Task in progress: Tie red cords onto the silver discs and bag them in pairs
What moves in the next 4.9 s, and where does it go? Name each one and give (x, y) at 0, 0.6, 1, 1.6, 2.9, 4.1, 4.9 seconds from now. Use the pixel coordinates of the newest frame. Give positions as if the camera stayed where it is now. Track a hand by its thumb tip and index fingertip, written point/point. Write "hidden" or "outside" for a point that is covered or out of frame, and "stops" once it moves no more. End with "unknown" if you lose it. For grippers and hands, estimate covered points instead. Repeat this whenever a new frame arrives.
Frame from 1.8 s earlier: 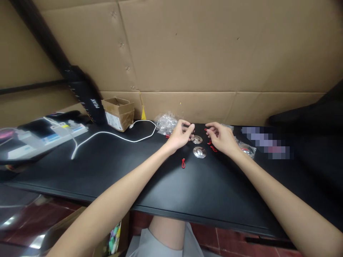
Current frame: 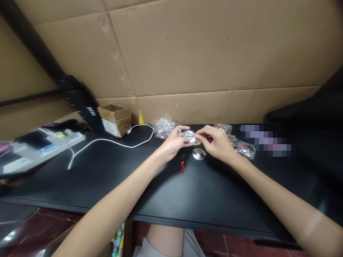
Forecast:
silver disc: (189, 136) (192, 137) (193, 135) (193, 135) (194, 135) (198, 138) (194, 142)
left hand: (192, 139)/(191, 128) (199, 143)/(199, 132) (199, 144)/(199, 131) (198, 144)/(200, 132) (199, 143)/(197, 130) (190, 136)/(185, 129) (192, 135)/(195, 131)
right hand: (197, 136)/(196, 138) (197, 135)/(194, 137) (198, 135)/(194, 137) (198, 136)/(195, 136) (198, 135)/(196, 136) (194, 143)/(191, 131) (193, 141)/(192, 140)

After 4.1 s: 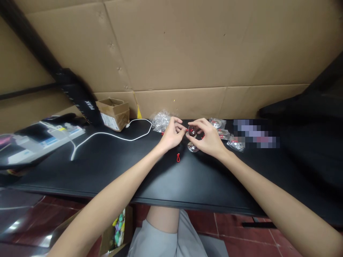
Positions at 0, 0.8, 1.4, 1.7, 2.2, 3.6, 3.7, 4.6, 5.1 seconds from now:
red cord loop: hidden hidden hidden hidden (202, 137) (193, 132) (192, 131) (191, 131) (196, 134)
left hand: (185, 130)/(181, 124) (187, 129)/(190, 125) (186, 139)/(194, 137) (184, 139)/(193, 139) (186, 139)/(193, 137) (192, 134)/(194, 132) (192, 133)/(193, 134) (189, 133)/(192, 132) (187, 142)/(190, 138)
right hand: (189, 136)/(187, 125) (189, 134)/(187, 134) (198, 127)/(195, 128) (201, 128)/(196, 125) (205, 136)/(201, 136) (194, 128)/(196, 128) (193, 129)/(195, 128) (189, 134)/(191, 134) (190, 137)/(192, 134)

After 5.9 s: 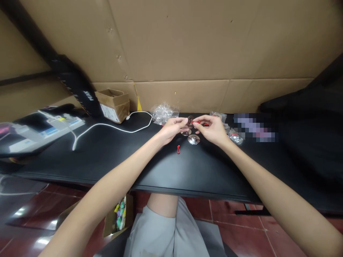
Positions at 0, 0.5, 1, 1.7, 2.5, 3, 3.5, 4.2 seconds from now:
red cord loop: (197, 122) (193, 122) (194, 122) (193, 122) (194, 121) (191, 119) (184, 117) hidden
left hand: (189, 120)/(193, 122) (192, 120)/(193, 122) (193, 121)/(194, 121) (192, 119)/(194, 121) (192, 123)/(194, 121) (193, 122)/(192, 119) (187, 117)/(185, 115) (184, 121)/(188, 119)
right hand: (192, 123)/(192, 123) (195, 122)/(192, 123) (196, 122)/(193, 124) (195, 123)/(193, 123) (195, 124)/(193, 118) (190, 128)/(189, 117) (191, 132)/(192, 113) (203, 125)/(199, 116)

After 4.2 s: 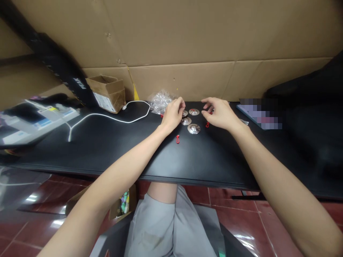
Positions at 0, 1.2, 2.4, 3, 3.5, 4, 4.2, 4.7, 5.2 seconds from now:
silver disc: (194, 128) (194, 128) (194, 128) (193, 108) (192, 107) (192, 109) stops
red cord loop: (207, 125) (200, 117) (199, 117) (202, 106) (194, 107) stops
left hand: (183, 109)/(187, 107) (164, 118)/(169, 117) (196, 135)/(200, 128) (188, 104)/(192, 104) (189, 106)/(191, 104) (191, 108)/(193, 105) (191, 107)/(192, 105) (193, 107)/(197, 105) (194, 108)/(193, 104)
right hand: (204, 113)/(200, 103) (204, 118)/(201, 118) (200, 117)/(199, 119) (201, 106)/(198, 107) (197, 108)/(194, 110) (197, 109)/(193, 112) (196, 109)/(194, 111) (196, 109)/(197, 104) (196, 105)/(198, 108)

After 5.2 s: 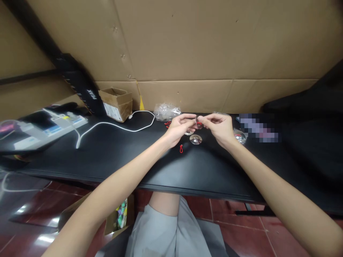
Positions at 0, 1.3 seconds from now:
left hand: (198, 120)/(196, 117) (190, 119)/(197, 117)

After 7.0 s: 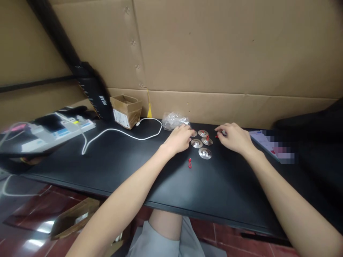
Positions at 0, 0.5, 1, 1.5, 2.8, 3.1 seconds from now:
silver disc: (197, 143) (198, 143) (197, 143) (198, 143) (204, 134) (202, 135)
red cord loop: (217, 136) (222, 134) (216, 131) (216, 132) (210, 129) (205, 133)
left hand: (190, 138)/(195, 136) (200, 147)/(200, 141) (199, 145)/(201, 142) (199, 145)/(201, 142) (204, 129)/(207, 135) (203, 128)/(206, 134)
right hand: (220, 131)/(217, 130) (218, 134)/(216, 135) (214, 132)/(211, 129) (215, 132)/(215, 132) (212, 128)/(209, 129) (207, 132)/(203, 134)

